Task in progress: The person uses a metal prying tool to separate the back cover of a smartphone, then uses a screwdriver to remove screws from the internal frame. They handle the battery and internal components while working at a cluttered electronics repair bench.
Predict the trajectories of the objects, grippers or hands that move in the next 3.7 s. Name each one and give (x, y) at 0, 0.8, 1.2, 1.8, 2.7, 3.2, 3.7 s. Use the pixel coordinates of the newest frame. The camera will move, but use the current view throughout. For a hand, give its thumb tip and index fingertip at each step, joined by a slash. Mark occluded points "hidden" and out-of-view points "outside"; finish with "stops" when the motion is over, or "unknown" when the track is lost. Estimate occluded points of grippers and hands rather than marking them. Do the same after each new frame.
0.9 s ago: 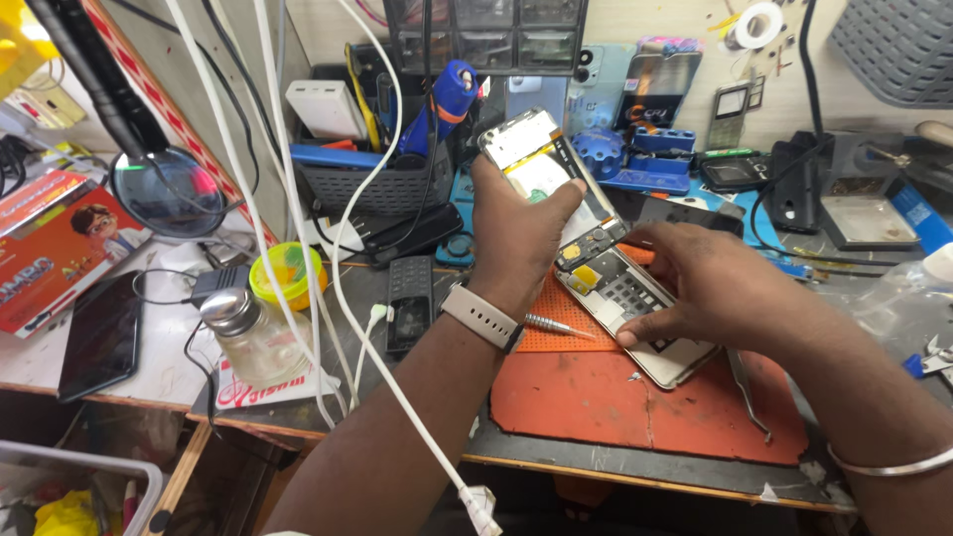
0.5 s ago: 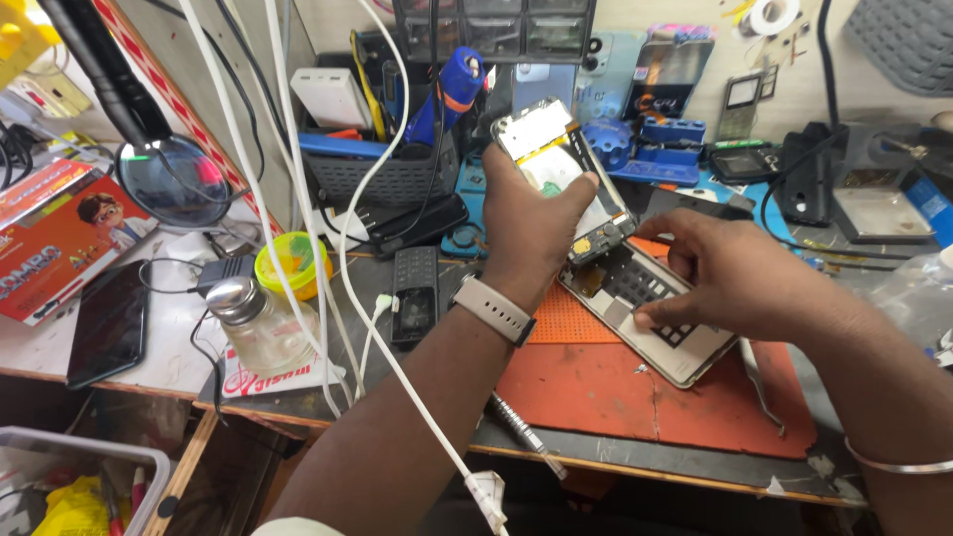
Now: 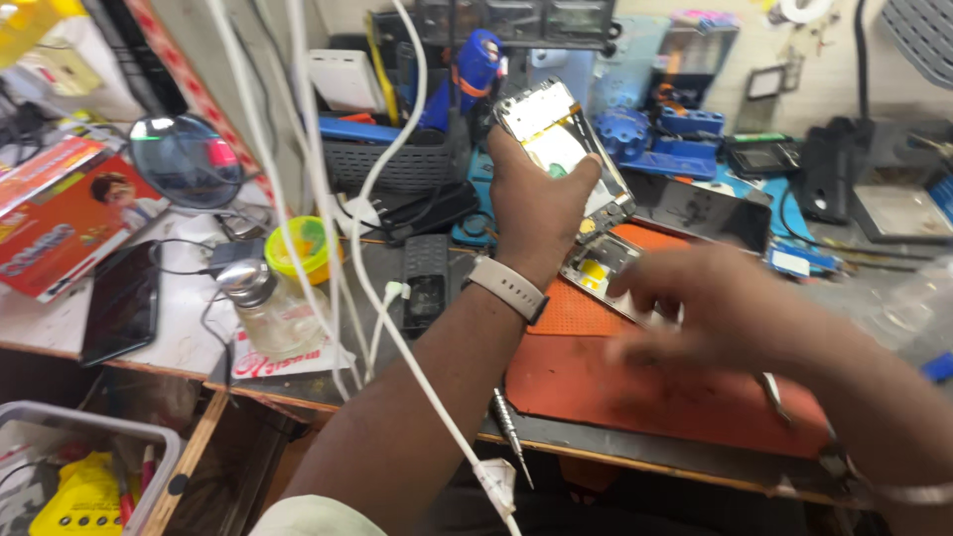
opened smartphone body: (566, 161) (539, 137) (575, 160) (566, 158) (633, 204) (633, 177) (649, 253)
gold phone back cover: (614, 277) (614, 277) (655, 283) (685, 201) (646, 192) (635, 170) (649, 250)
silver precision screwdriver: (509, 432) hidden hidden hidden (504, 251) stops
left hand: (595, 158)/(532, 131) (565, 132)/(497, 103) (600, 160)/(545, 126) (585, 149)/(534, 115) (627, 188)/(637, 168) (616, 170)/(623, 149) (647, 176)/(648, 213)
right hand: (612, 363)/(615, 302) (535, 351)/(556, 301) (665, 341)/(677, 250) (701, 236)/(707, 219) (628, 275)/(646, 183) (666, 217)/(672, 203) (741, 155)/(703, 194)

